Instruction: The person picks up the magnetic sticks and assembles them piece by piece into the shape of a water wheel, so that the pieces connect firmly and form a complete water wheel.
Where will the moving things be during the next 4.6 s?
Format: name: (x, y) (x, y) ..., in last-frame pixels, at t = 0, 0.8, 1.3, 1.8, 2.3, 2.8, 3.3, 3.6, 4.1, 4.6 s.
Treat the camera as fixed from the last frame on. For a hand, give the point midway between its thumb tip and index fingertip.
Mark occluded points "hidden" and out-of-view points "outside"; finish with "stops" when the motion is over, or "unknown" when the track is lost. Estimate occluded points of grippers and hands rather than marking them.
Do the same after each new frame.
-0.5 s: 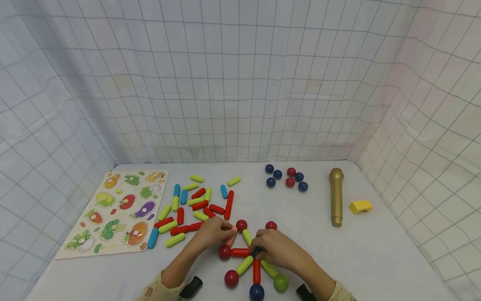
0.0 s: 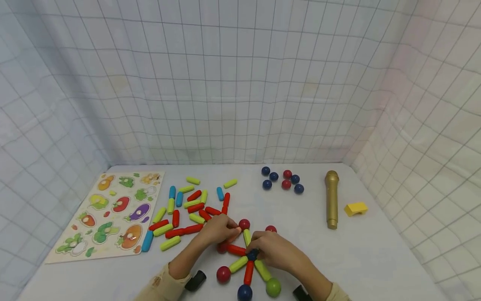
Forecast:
magnetic stick-and-ball wheel: (252, 256) (250, 254) (255, 248) (256, 245) (256, 249) (255, 250) (256, 249) (256, 250) (255, 252) (252, 253)
pink magnetic stick: (234, 236) (234, 231) (241, 225) (246, 221) (249, 223) stops
red magnetic stick: (194, 229) (195, 228) (196, 228) (197, 219) (196, 214) (218, 220) (225, 230) (226, 234) (226, 242) (228, 242)
left hand: (232, 231) (212, 221) (189, 231) (191, 222) (192, 217) (211, 218) (219, 227) (220, 230) (221, 241) (223, 238)
right hand: (243, 257) (244, 255) (249, 249) (251, 247) (250, 250) (250, 251) (250, 251) (249, 251) (248, 254) (245, 256)

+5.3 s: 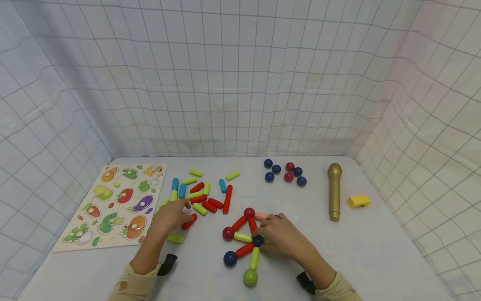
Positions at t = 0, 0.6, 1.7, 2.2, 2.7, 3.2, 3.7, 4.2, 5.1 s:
red magnetic stick: (239, 223) (244, 221) (250, 217) (250, 217) (250, 217) (250, 217) (266, 213) stops
red magnetic stick: (189, 222) (194, 218) (228, 227) (229, 235) (231, 233) (232, 233) (243, 218) stops
lime green magnetic stick: (175, 238) (175, 238) (175, 238) (175, 238) (175, 238) (175, 238) (181, 238) (209, 218) (232, 233)
left hand: (184, 214) (191, 217) (223, 221) (225, 230) (226, 232) (213, 228) (172, 237) (203, 221) (223, 228)

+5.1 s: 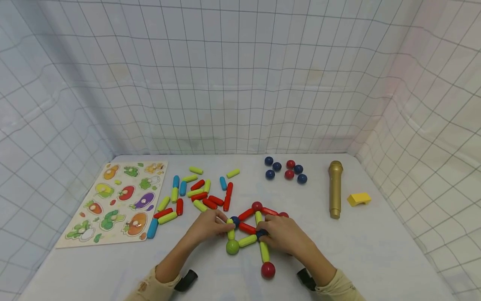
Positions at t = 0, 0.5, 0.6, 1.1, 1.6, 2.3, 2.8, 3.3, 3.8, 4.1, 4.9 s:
magnetic stick-and-ball wheel: (261, 236) (261, 236) (261, 236) (258, 238) (257, 240) (259, 238) (259, 238) (258, 239) (256, 239) (255, 240) (251, 243)
pink magnetic stick: hidden hidden hidden hidden hidden (279, 262) (278, 263) (276, 265) (270, 269) (269, 269) (262, 274)
red magnetic stick: (247, 214) (247, 214) (247, 214) (245, 216) (246, 215) (266, 213) (267, 214) (267, 215) (267, 216) (266, 216) (263, 219)
lime green magnetic stick: (231, 231) (233, 237) (233, 238) (231, 239) (231, 234) (243, 218) (243, 217) (244, 217) (246, 216) (245, 217) (242, 218)
lime green magnetic stick: (168, 217) (168, 217) (168, 217) (168, 217) (168, 217) (175, 206) (175, 192) (219, 226) (227, 239) stops
left hand: (224, 225) (225, 233) (225, 234) (225, 233) (223, 243) (173, 212) (174, 206) (213, 214) (223, 225) (223, 221) (174, 215)
right hand: (251, 236) (251, 237) (251, 237) (247, 240) (248, 241) (248, 239) (252, 237) (250, 239) (249, 240) (248, 241) (243, 244)

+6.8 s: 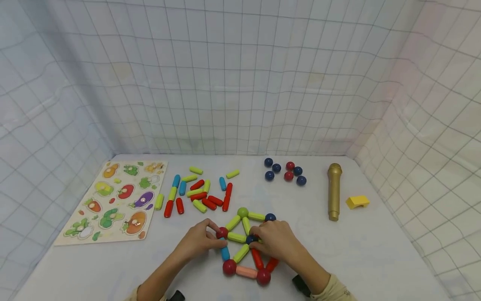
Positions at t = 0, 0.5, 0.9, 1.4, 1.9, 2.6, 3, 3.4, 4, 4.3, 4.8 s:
magnetic stick-and-ball wheel: (251, 240) (251, 241) (252, 240) (254, 236) (254, 235) (253, 235) (253, 235) (252, 235) (250, 236) (241, 238) (242, 244)
red magnetic stick: (271, 264) (272, 264) (273, 259) (274, 257) (274, 255) (273, 255) (272, 255) (272, 255) (271, 254) (264, 254) (265, 258)
red magnetic stick: hidden hidden (276, 231) (278, 231) (277, 229) (276, 229) (275, 228) (275, 229) (273, 228) (264, 227) (261, 230)
lime green magnetic stick: (257, 217) (257, 216) (257, 215) (259, 212) (258, 212) (257, 211) (256, 212) (256, 212) (254, 211) (243, 213) (237, 218)
lime green magnetic stick: (233, 222) (232, 222) (234, 221) (235, 217) (236, 217) (235, 217) (235, 216) (234, 217) (232, 217) (220, 222) (221, 230)
light blue magnetic stick: (225, 250) (226, 251) (225, 250) (226, 247) (226, 246) (224, 243) (225, 244) (226, 244) (224, 244) (216, 251) (217, 261)
left hand: (216, 238) (218, 235) (220, 234) (221, 230) (222, 229) (220, 225) (220, 225) (219, 228) (218, 229) (208, 236) unknown
right hand: (243, 242) (243, 242) (258, 233) (270, 230) (269, 228) (268, 229) (267, 229) (267, 230) (265, 230) (258, 231) (258, 235)

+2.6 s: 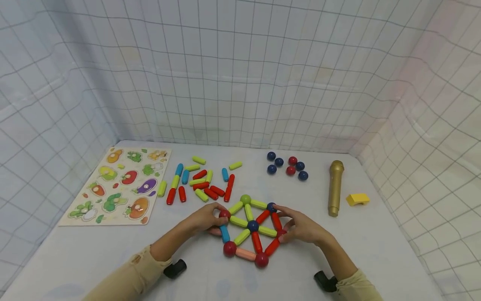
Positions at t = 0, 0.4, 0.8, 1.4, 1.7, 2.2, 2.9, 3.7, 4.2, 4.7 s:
magnetic stick-and-ball wheel: (253, 227) (253, 227) (252, 227) (251, 227) (242, 229) (241, 235) stops
pink magnetic stick: (246, 254) (245, 255) (245, 254) (244, 256) (238, 258) (243, 264) stops
red magnetic stick: (277, 222) (276, 221) (276, 222) (274, 221) (265, 220) stops
lime green magnetic stick: (259, 204) (258, 204) (258, 204) (257, 204) (245, 204) (239, 210) stops
lime green magnetic stick: (236, 208) (236, 208) (235, 208) (233, 208) (222, 212) (219, 222) stops
light blue magnetic stick: (225, 233) (226, 234) (226, 234) (225, 234) (217, 240) (218, 250) stops
red magnetic stick: (228, 195) (228, 195) (228, 195) (228, 195) (228, 195) (228, 195) (234, 205) (243, 218) (243, 224) (243, 224)
left hand: (221, 216) (221, 216) (220, 218) (218, 220) (209, 226) unknown
right hand: (268, 221) (267, 222) (267, 222) (265, 223) (258, 223) (258, 227) (258, 226) (260, 224) (259, 226) (294, 174)

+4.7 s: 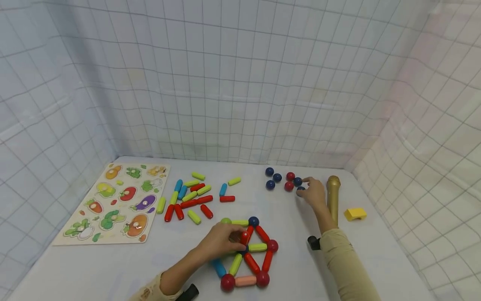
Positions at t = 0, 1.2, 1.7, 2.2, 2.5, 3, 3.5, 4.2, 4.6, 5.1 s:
dark blue magnetic ball: (301, 190) (247, 231) stops
red magnetic stick: (207, 212) (207, 212) (208, 211) (224, 210) (231, 216) (234, 224) stops
lime green magnetic stick: (194, 217) (194, 217) (194, 217) (194, 217) (194, 217) (194, 217) (199, 219) (218, 232) (219, 235) (213, 238)
left hand: (239, 242) (239, 243) (199, 212) (220, 209) (224, 217) (225, 221) (188, 219) (207, 231) (206, 238) (207, 244)
right hand: (292, 187) (237, 233) (236, 232) (238, 230) (237, 231) (236, 232) (237, 231) (237, 232) (238, 232) (239, 227)

